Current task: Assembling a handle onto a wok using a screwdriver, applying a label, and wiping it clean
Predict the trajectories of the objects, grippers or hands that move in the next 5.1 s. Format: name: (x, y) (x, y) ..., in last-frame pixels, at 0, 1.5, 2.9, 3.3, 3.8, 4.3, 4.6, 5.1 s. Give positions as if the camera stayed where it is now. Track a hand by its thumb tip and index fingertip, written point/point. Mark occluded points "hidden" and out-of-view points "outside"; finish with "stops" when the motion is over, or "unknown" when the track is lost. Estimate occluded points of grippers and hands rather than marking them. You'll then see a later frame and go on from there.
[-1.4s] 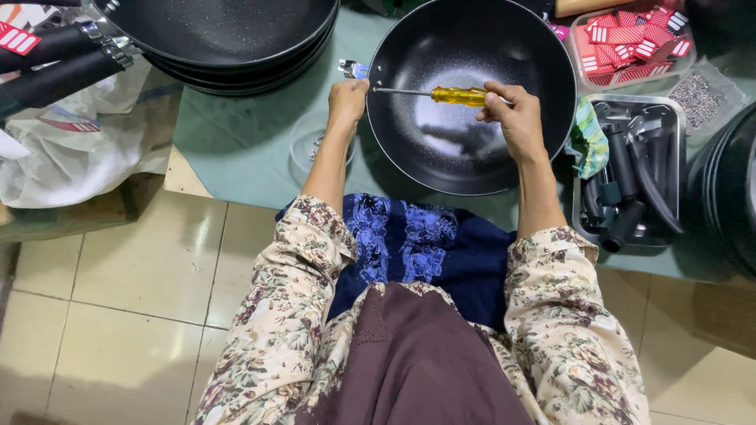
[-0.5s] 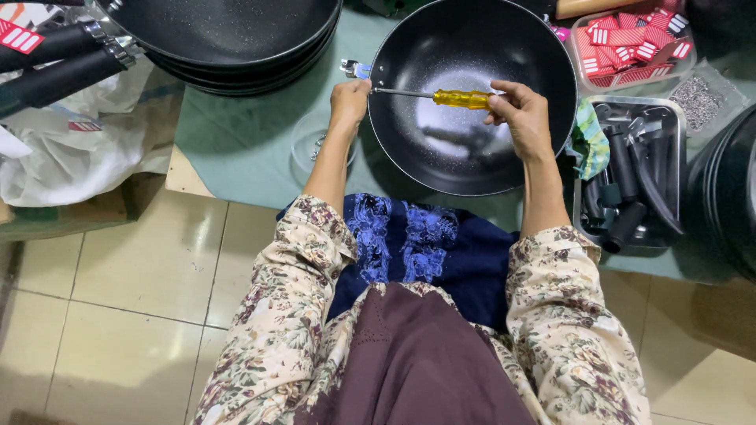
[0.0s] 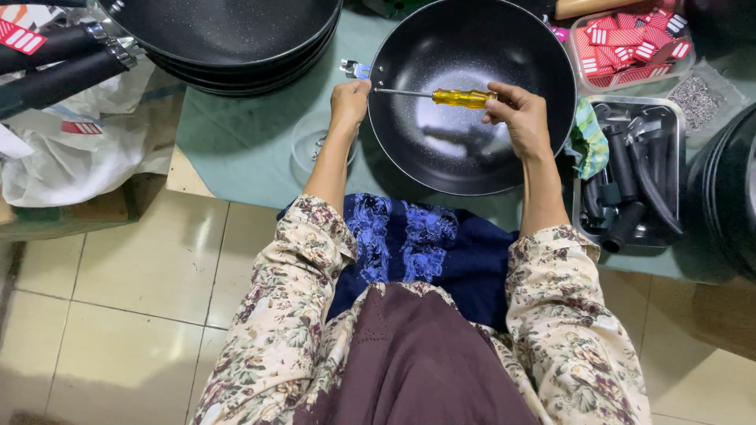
left hand: (367, 81)/(354, 100) (366, 84)/(370, 95) stops

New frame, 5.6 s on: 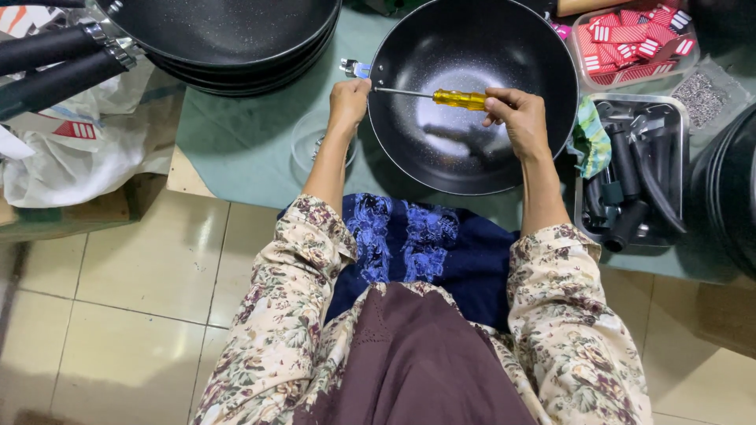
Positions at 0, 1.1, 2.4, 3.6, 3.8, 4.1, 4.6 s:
yellow-handled screwdriver: (446, 97) (447, 96) (456, 97) (585, 211) (573, 198) (556, 186) (542, 190)
left hand: (366, 83)/(370, 89) (366, 82)/(370, 86) (373, 88)/(371, 79) (580, 208)/(580, 190) (569, 195)/(565, 173) (557, 194)/(563, 183) (524, 181)/(532, 164)
right hand: (486, 103)/(487, 90) (483, 101)/(486, 89) (492, 103)/(495, 96) (599, 236)/(615, 234) (574, 217)/(595, 215) (545, 219)/(561, 202) (564, 168)/(570, 162)

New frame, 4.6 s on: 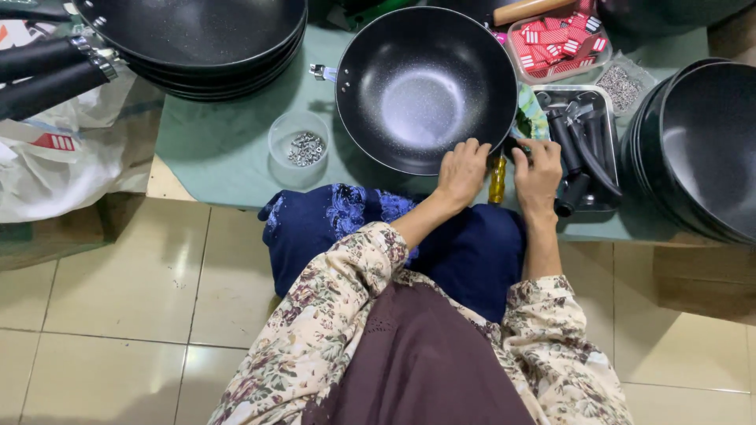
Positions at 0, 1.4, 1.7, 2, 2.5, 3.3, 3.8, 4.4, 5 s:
black wok: (426, 91) (418, 109) (409, 100) (399, 89) stops
black tubular wok handle: (567, 145) (567, 145) (567, 145) (567, 145) (567, 145) (567, 145) (570, 141) (583, 130) (557, 155)
left hand: (483, 164)/(488, 147) (333, 117)/(348, 106) (343, 120)/(347, 105) (331, 119)/(337, 103) (314, 102)/(327, 91) (543, 192)/(554, 184) (534, 180)/(541, 167) (508, 163)/(504, 149) (508, 135)/(508, 143)
right hand: (515, 147)/(519, 140) (495, 148)/(507, 110) (459, 167)/(450, 164) (392, 175)/(383, 168) (408, 173)/(402, 169) (576, 178)/(577, 168) (559, 147)/(569, 138) (571, 139)/(592, 123) (552, 172)/(561, 144)

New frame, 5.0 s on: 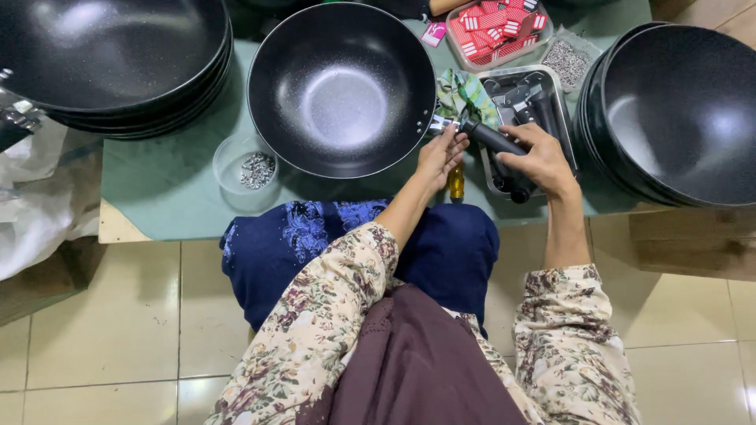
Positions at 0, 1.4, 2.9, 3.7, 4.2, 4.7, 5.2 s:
black tubular wok handle: (496, 141) (492, 138) (477, 151) (474, 142) (479, 133) stops
dark green handle end cap with long bolt: hidden hidden hidden hidden hidden (529, 161) (542, 133)
left hand: (454, 124)/(457, 131) (439, 116)/(453, 127) (440, 128)/(444, 141) (445, 124)/(447, 137) (469, 120)/(467, 135) stops
right hand: (498, 157)/(502, 127) (499, 164)/(497, 130) (487, 165)/(491, 145) (480, 156)/(484, 121) (529, 131)/(526, 122) (508, 155)/(517, 146) (532, 140)/(539, 121)

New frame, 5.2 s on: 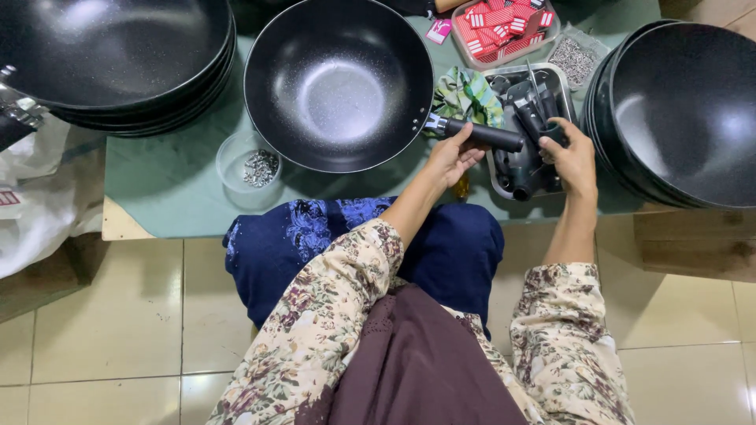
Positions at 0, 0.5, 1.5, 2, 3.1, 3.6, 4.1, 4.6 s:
dark green handle end cap with long bolt: (550, 132) (589, 181) (535, 147) stops
left hand: (473, 122)/(469, 136) (470, 124)/(471, 135) (470, 125)/(470, 135) (470, 121)/(468, 136) (498, 133)/(501, 144) stops
right hand: (540, 139)/(547, 120) (592, 199)/(592, 170) (532, 161)/(529, 132) (527, 160)/(524, 129) (552, 156)/(553, 145) (557, 146)/(559, 136) (551, 155)/(553, 147) (550, 147)/(555, 144)

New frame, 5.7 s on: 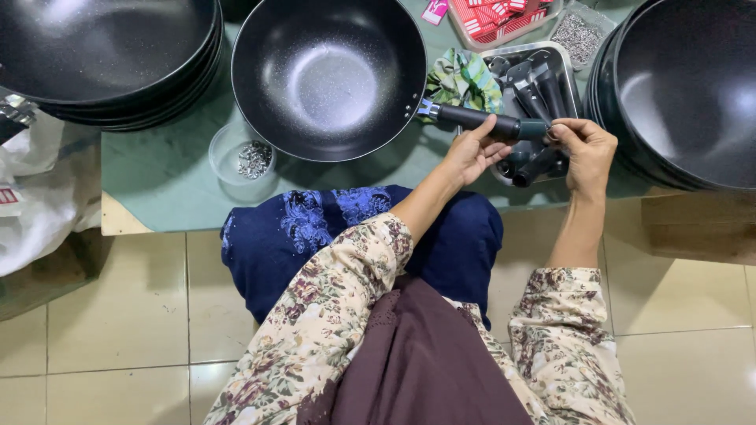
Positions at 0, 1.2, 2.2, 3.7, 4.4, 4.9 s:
dark green handle end cap with long bolt: (534, 130) (533, 134) (523, 140) (526, 135) stops
left hand: (495, 117)/(499, 127) (493, 115)/(491, 129) (443, 106)/(447, 119) (435, 101)/(442, 113) stops
right hand: (552, 125)/(556, 122) (551, 129)/(551, 125) (543, 138)/(547, 131) (552, 130)/(548, 127) (553, 127)/(546, 123) (527, 137)/(534, 122)

